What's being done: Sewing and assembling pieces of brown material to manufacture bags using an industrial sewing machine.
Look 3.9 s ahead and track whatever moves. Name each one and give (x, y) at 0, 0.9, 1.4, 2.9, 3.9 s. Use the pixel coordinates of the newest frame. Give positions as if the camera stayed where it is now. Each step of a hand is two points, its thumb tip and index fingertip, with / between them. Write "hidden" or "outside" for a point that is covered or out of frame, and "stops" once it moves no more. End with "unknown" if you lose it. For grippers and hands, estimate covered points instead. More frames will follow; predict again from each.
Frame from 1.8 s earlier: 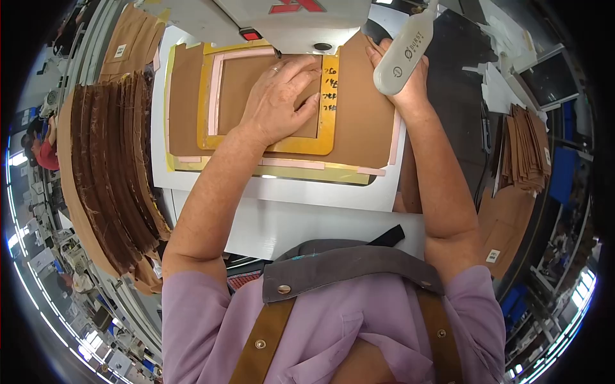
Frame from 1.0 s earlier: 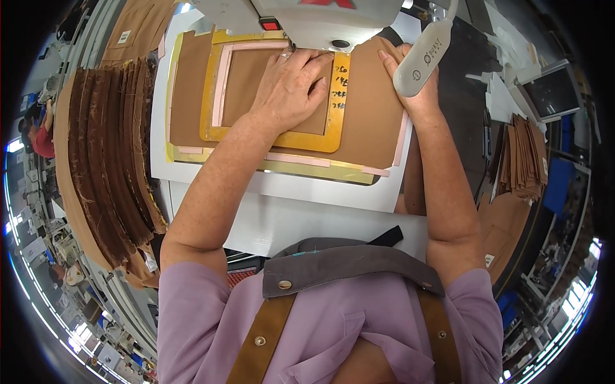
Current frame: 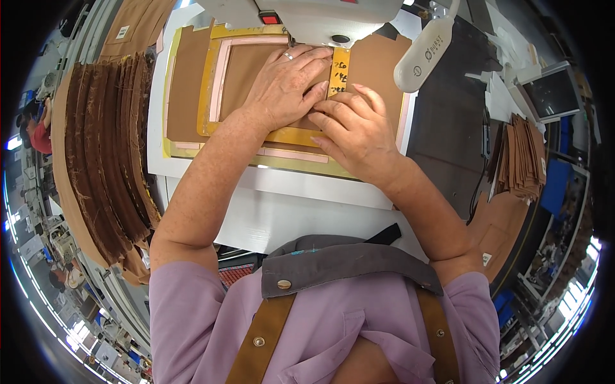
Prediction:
brown fabric panel with sewn label pocket: (283, 94) (281, 89) (283, 93) (285, 82) (289, 41)
right hand: (318, 138)/(317, 119) (327, 136)/(326, 128) (323, 139)/(324, 126) (325, 127)/(324, 116) (340, 76)/(344, 60)

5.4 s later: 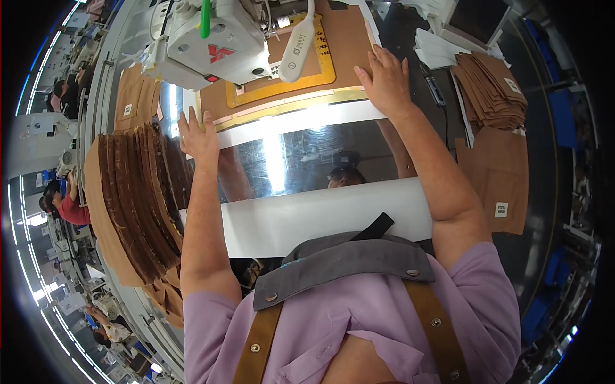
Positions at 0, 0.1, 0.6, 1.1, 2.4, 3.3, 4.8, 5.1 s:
brown fabric panel with sewn label pocket: (283, 58) (300, 54) (309, 50) (365, 106) (490, 185) stops
left hand: (208, 114)/(190, 109) (220, 110)/(202, 103) (234, 102)/(227, 104) (277, 172)/(268, 178) (270, 176)/(252, 151) (303, 161)/(291, 137) (309, 130)/(281, 95) (309, 131)/(282, 96)
right hand: (355, 69)/(367, 51) (368, 69)/(383, 52) (372, 67)/(375, 57) (447, 106)/(449, 96) (469, 62)/(469, 60) (373, 79)/(373, 74) (316, 122)/(331, 86) (318, 117)/(335, 83)

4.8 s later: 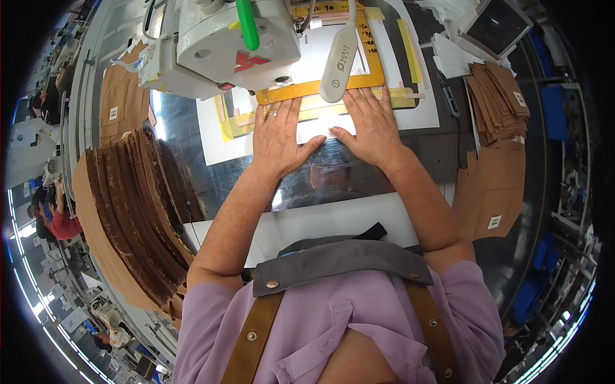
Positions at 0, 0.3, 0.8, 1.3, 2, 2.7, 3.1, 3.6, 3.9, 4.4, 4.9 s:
plain brown fabric panel: hidden hidden hidden (116, 239) (112, 241) (229, 187) (324, 178) (335, 186) (332, 182) (333, 151) (335, 94)
left hand: (326, 138)/(293, 98) (326, 139)/(295, 99) (326, 137)/(293, 97) (328, 127)/(300, 90) (102, 203)/(99, 201) (270, 213)/(266, 200) (289, 197)/(271, 163) (274, 150)/(265, 142) (261, 131)/(255, 125) (248, 101)/(241, 100) (226, 78)/(218, 75)
right hand: (332, 128)/(347, 91) (333, 124)/(351, 87) (335, 121)/(352, 88) (348, 109)/(372, 78) (367, 90)/(390, 72) (347, 142)/(304, 157) (412, 165)/(413, 157) (387, 130)/(396, 111) (378, 118)/(388, 113) (384, 78)/(391, 68) (361, 14)/(365, 9)

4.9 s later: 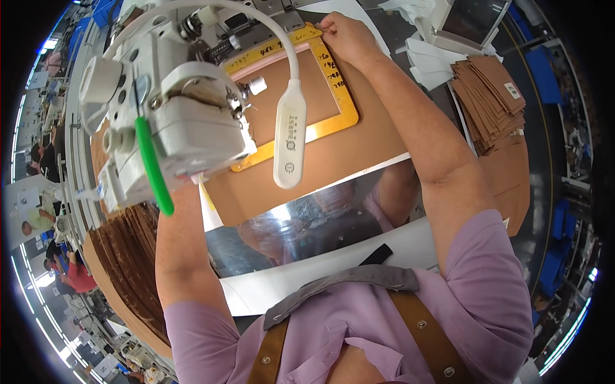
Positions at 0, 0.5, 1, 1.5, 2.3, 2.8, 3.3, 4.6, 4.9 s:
plain brown fabric panel: (312, 130) (312, 113) (307, 104) (295, 102) (279, 112) (280, 108) (276, 105) (283, 105) (277, 106)
left hand: (201, 135)/(193, 132) (175, 153)/(170, 148) (241, 203)/(218, 177) (246, 202)/(219, 175) (255, 198)/(224, 173) (253, 195)/(224, 172) (245, 194)/(215, 175) (237, 200)/(214, 179) (237, 198)/(214, 178)
right hand: (320, 34)/(324, 27) (339, 10)/(345, 1) (383, 131)/(386, 102) (385, 128)/(387, 97) (387, 134)/(383, 104) (389, 133)/(386, 101) (382, 133)/(383, 101) (384, 134)/(389, 109) (384, 132)/(388, 107)

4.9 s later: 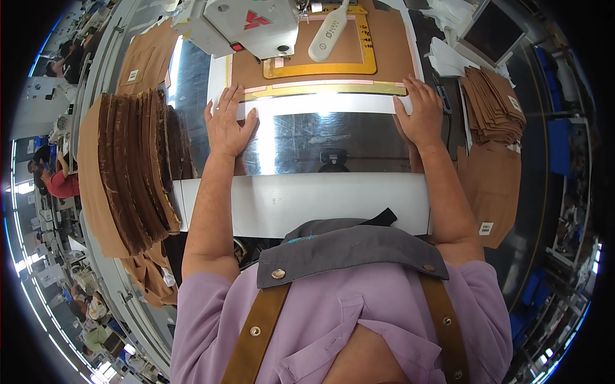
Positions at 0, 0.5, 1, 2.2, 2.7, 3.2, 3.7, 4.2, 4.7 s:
plain brown fabric panel: (317, 50) (331, 50) (391, 50) stops
small brown pocket piece with white label: (503, 98) (503, 98) (507, 101) (362, 154) (361, 163) (367, 144) (328, 75) (314, 65) (309, 62)
left hand: (252, 111)/(240, 86) (242, 109)/(233, 89) (238, 113)/(233, 98) (331, 109)/(321, 94) (352, 123)/(349, 112) (333, 109)/(331, 111) (226, 67)/(224, 64) (271, 32)/(272, 30) (274, 32)/(272, 27)
right hand: (397, 99)/(406, 81) (392, 97)/(401, 81) (498, 98)/(504, 96) (340, 138)/(346, 129) (355, 116)/(360, 115) (351, 107)/(354, 106) (309, 34)/(307, 33) (300, 27)/(299, 25) (313, 25)/(311, 24)

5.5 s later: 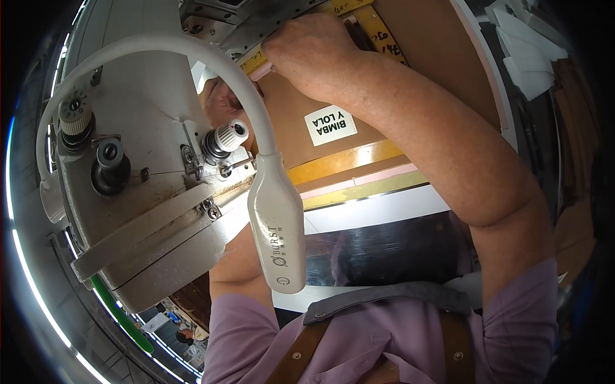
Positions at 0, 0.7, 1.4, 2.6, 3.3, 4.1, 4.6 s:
plain brown fabric panel: (432, 62) (432, 62) (344, 122) (359, 116) (373, 126) (364, 130) (336, 109)
small brown pocket piece with white label: (322, 110) (344, 105) (325, 104) (331, 102) (312, 97) (317, 102) (329, 83)
left hand: (255, 85)/(249, 83) (258, 109)/(247, 101) (309, 173)/(294, 152) (310, 169)/(292, 148) (295, 174)/(286, 153) (307, 174)/(289, 154) (345, 177)/(312, 149)
right hand: (289, 62)/(284, 62) (276, 100)/(267, 81) (305, 131)/(293, 106) (287, 136)/(278, 109) (278, 130)/(251, 73) (280, 130)/(256, 78) (294, 106)/(279, 68)

